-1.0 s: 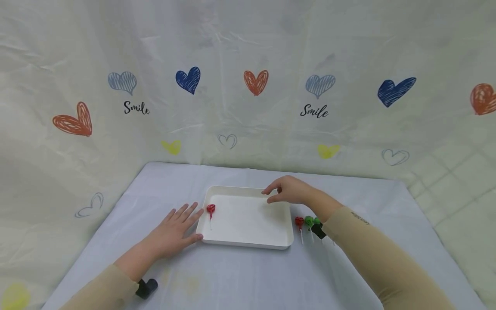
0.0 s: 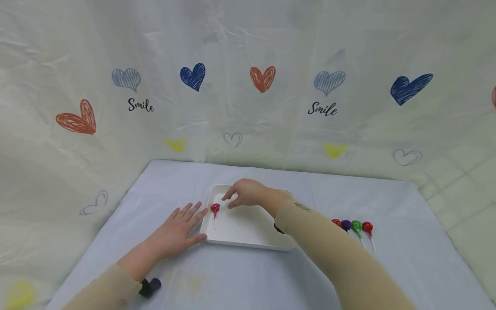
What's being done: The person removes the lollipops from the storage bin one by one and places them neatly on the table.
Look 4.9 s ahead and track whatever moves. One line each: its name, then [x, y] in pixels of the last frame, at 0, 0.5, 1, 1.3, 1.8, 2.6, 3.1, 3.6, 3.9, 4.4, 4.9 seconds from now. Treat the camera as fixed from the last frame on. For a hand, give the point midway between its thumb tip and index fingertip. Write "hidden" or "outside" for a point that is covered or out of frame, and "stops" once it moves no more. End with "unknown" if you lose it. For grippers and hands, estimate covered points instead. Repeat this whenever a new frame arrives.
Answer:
red lollipop: [215, 210] [215, 210] [217, 212] [224, 214] [242, 215] [242, 214] [245, 209] [256, 200] [270, 199] [300, 203] [339, 213]
right hand: [232, 206] [221, 209] [222, 212] [229, 212] [247, 212] [246, 213] [249, 208] [261, 200] [274, 198] [305, 203] [344, 213]

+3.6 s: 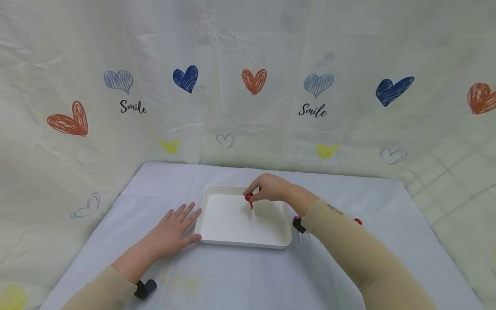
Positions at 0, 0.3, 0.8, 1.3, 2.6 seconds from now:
red lollipop: [250, 200] [262, 198] [292, 201] [329, 210] [369, 226]
right hand: [254, 200] [266, 197] [296, 201] [334, 210] [373, 225]

